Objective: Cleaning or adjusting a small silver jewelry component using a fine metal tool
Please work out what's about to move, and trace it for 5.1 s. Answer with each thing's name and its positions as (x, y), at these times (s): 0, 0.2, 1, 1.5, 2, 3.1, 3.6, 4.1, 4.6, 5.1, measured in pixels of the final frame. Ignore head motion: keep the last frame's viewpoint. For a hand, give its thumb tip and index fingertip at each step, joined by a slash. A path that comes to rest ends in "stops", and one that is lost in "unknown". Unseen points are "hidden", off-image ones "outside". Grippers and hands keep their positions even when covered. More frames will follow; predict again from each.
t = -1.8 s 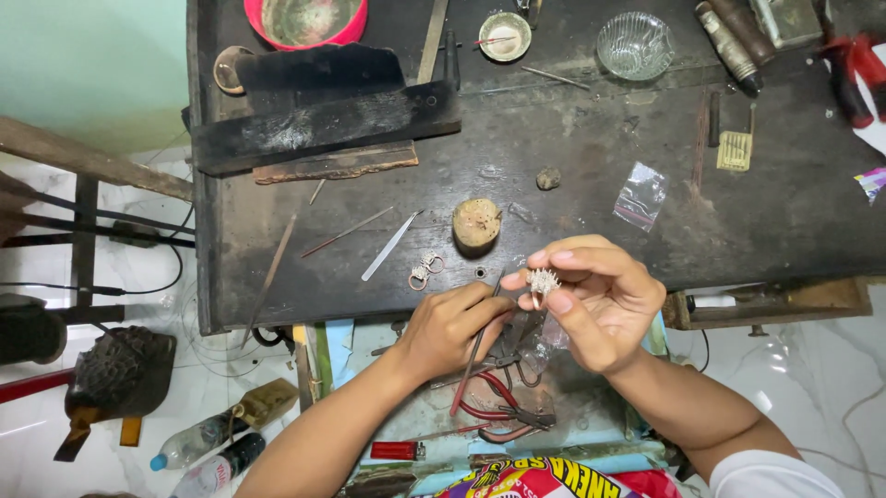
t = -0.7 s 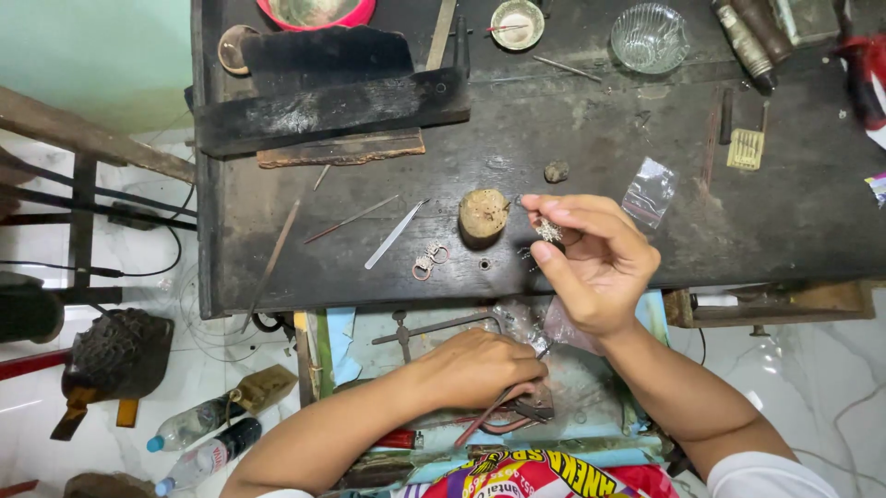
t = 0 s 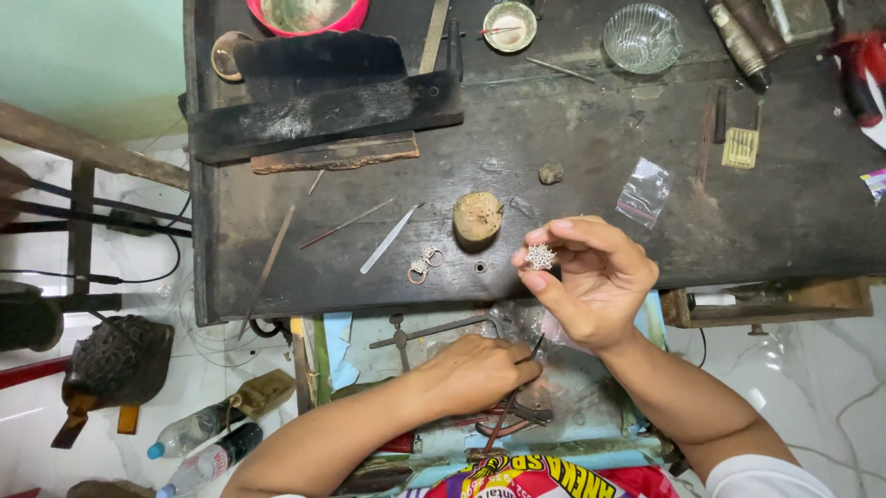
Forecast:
silver cluster ring: (540, 257) (541, 257) (557, 184) (546, 176) (522, 196) (514, 197) stops
silver cluster ring: (432, 256) (432, 256) (432, 256) (432, 256) (432, 256) (446, 262) (470, 295) (623, 160) (573, 173) (542, 257)
dark needle file with red end: (515, 391) (517, 380) (560, 366) stops
thin red-ended metal pick: (346, 224) (346, 224) (346, 224) (346, 224) (346, 224) (346, 224) (346, 224) (365, 213) hidden hidden
small gray-brown wax lump: (551, 173) (551, 173) (551, 173) (551, 173) (551, 173) (551, 173) (551, 173) (551, 173) (553, 175) (512, 258)
left hand: (523, 381)/(523, 372) (513, 372)/(519, 365) (422, 246)/(411, 230) (396, 229)/(389, 220) (388, 230)/(384, 223) (452, 262)/(451, 254) (476, 301)/(464, 293) (369, 211)/(368, 207) (383, 225)/(386, 228) (469, 291)/(484, 282)
right hand: (528, 271)/(556, 229) (529, 270)/(556, 227) (545, 196)/(569, 165) (540, 188)/(562, 144) (522, 202)/(515, 185) (536, 183)/(542, 173) (471, 307)/(455, 275) (617, 157)/(620, 140) (553, 191)/(558, 174) (505, 269)/(516, 249)

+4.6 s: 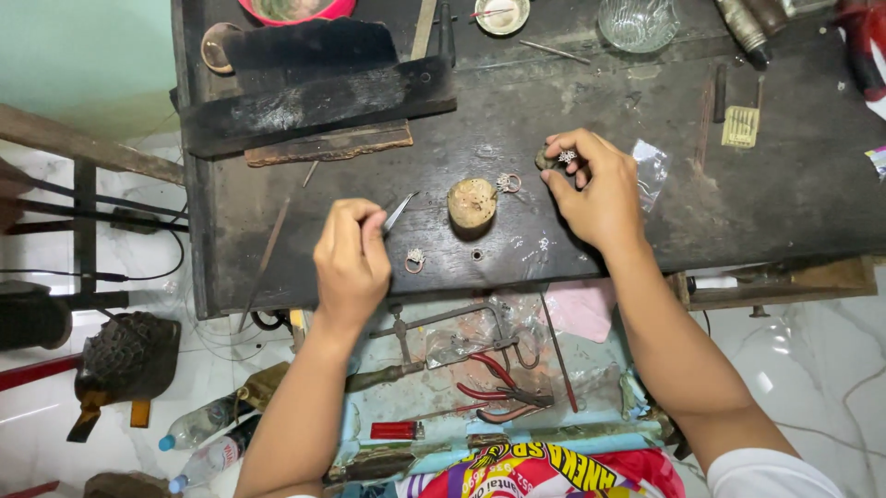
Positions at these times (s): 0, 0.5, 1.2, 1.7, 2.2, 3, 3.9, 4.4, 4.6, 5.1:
silver cluster ring: (566, 156) (534, 240) (532, 239) (532, 238) (592, 139) (633, 110) (643, 99) (638, 101) (640, 96) (650, 95)
small gray-brown wax lump: (547, 159) (504, 242) (491, 252) (506, 245) (570, 142) stops
left hand: (376, 214)/(379, 216) (461, 277)/(475, 267) (453, 279)/(478, 265) (456, 276)/(483, 262) (513, 280)/(534, 264) (555, 223)/(570, 202) (546, 222)/(558, 209) (553, 223)/(562, 199) (555, 223)/(564, 197) (562, 216)/(565, 203)
right hand: (548, 175)/(552, 158) (497, 254)/(507, 234) (487, 257)/(492, 249) (500, 251)/(506, 238) (564, 149)/(574, 131) (623, 104)/(620, 92) (626, 107)/(667, 73) (631, 104)/(666, 87) (626, 107)/(664, 86) (639, 104)/(658, 82)

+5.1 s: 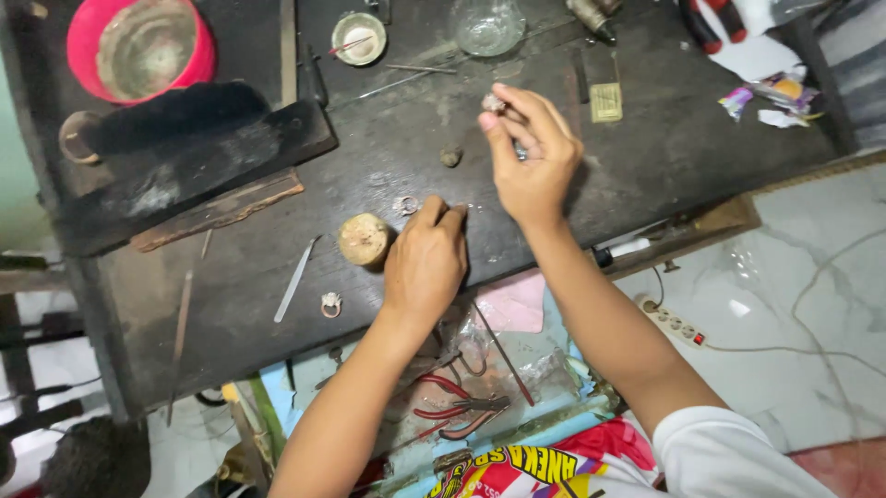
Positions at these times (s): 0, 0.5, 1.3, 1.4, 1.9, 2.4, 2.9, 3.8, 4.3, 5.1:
silver cluster ring: (493, 104) (455, 151) (392, 281) (394, 283) (404, 295) (393, 309) (408, 305) (401, 304) (401, 301) (412, 304)
thin red-ended metal pick: hidden hidden hidden hidden hidden (325, 326) (343, 336) (337, 336) stops
left hand: (460, 228)/(462, 214) (413, 291)/(426, 269) (311, 318)/(314, 295) (313, 318)/(316, 295) (318, 316)/(321, 295) (365, 331)/(345, 312) (371, 324)/(372, 316) (364, 320)/(364, 322) (362, 317)/(364, 329) (376, 324)/(379, 329)
right hand: (486, 113)/(495, 91) (451, 166)/(471, 126) (385, 308)/(396, 264) (387, 310)/(400, 267) (391, 310)/(407, 276) (396, 338)/(406, 299) (404, 323)/(423, 299) (401, 316)/(415, 296) (400, 313)/(414, 293) (413, 320)/(434, 295)

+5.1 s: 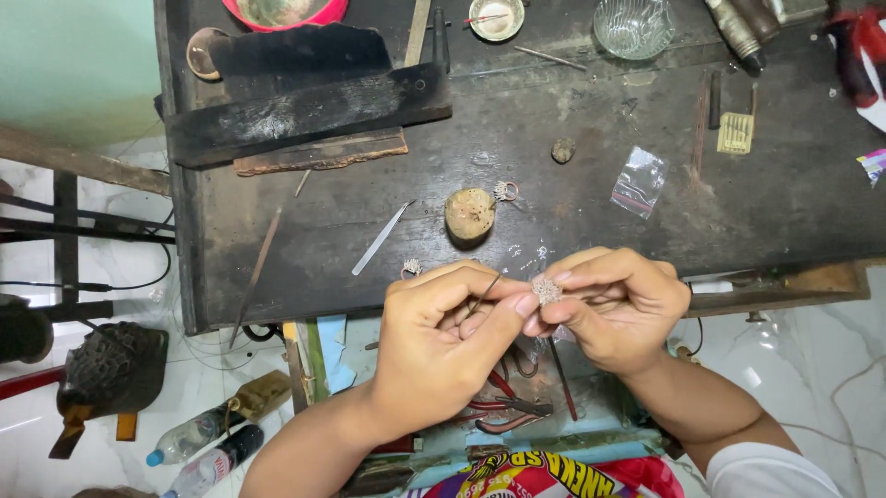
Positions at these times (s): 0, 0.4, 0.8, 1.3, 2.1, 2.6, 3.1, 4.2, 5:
thin red-ended metal pick: (480, 299) (480, 299) (475, 299) (475, 295) (474, 294) (479, 294) (483, 297) (485, 304) (525, 294)
left hand: (533, 300)/(532, 306) (533, 298)/(532, 297) (526, 296)/(531, 281) (520, 291)/(527, 280) (517, 288)/(523, 277) (519, 288)/(527, 274) (520, 290)/(524, 284) (517, 291)/(523, 275) (506, 309)/(530, 261)

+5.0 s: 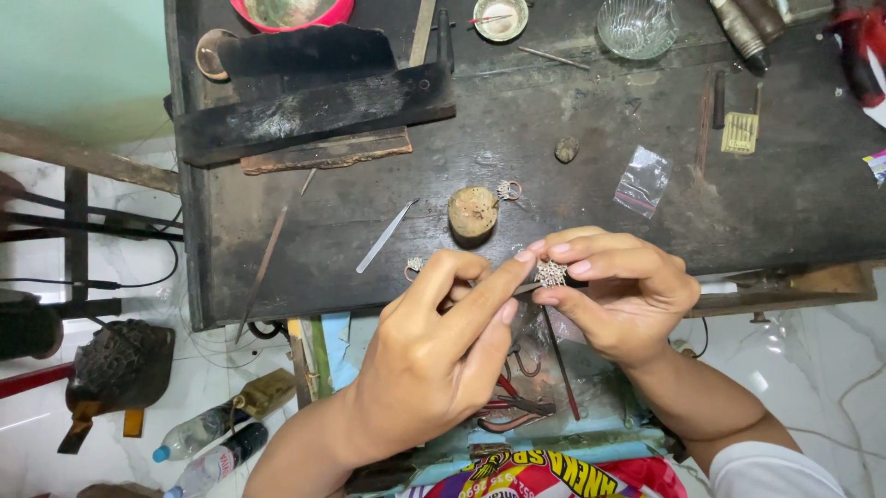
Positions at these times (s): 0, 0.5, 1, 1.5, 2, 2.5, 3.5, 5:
silver cluster ring: (550, 274) (552, 274) (550, 277) (535, 277) (530, 282) (531, 282) (525, 284) (439, 204)
thin red-ended metal pick: (523, 289) hidden hidden hidden hidden hidden hidden (396, 219)
left hand: (504, 304)/(528, 257) (496, 303)/(535, 279) (498, 311)/(531, 282) (484, 313)/(521, 281) (500, 316)/(503, 297) (498, 313)/(498, 306) (491, 312)/(486, 305) (389, 194)/(370, 152)
right hand: (541, 297)/(579, 275) (541, 297)/(580, 275) (534, 297)/(572, 279) (521, 297)/(555, 278) (517, 303)/(551, 284) (517, 305)/(550, 282) (512, 304)/(540, 282) (444, 209)/(441, 191)

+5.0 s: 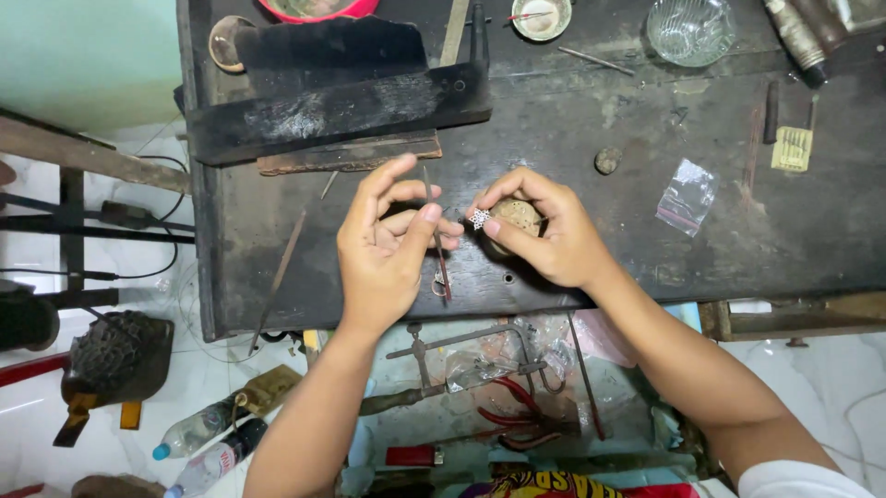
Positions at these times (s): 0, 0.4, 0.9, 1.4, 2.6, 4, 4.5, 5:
thin red-ended metal pick: (436, 235) (439, 273) (406, 201) (419, 205) (467, 196) (449, 210) (420, 204) (360, 157)
left hand: (429, 209)/(411, 161) (457, 235)/(459, 200) (452, 217)/(463, 210) (458, 217)/(469, 219) (468, 215)/(478, 224) (461, 220)/(473, 228) (451, 218)/(457, 224) (407, 197)/(388, 156)
right hand: (484, 224)/(482, 204) (494, 226)/(487, 211) (494, 224)/(490, 212) (494, 228)/(486, 218) (500, 221)/(494, 214) (496, 221)/(490, 216) stops

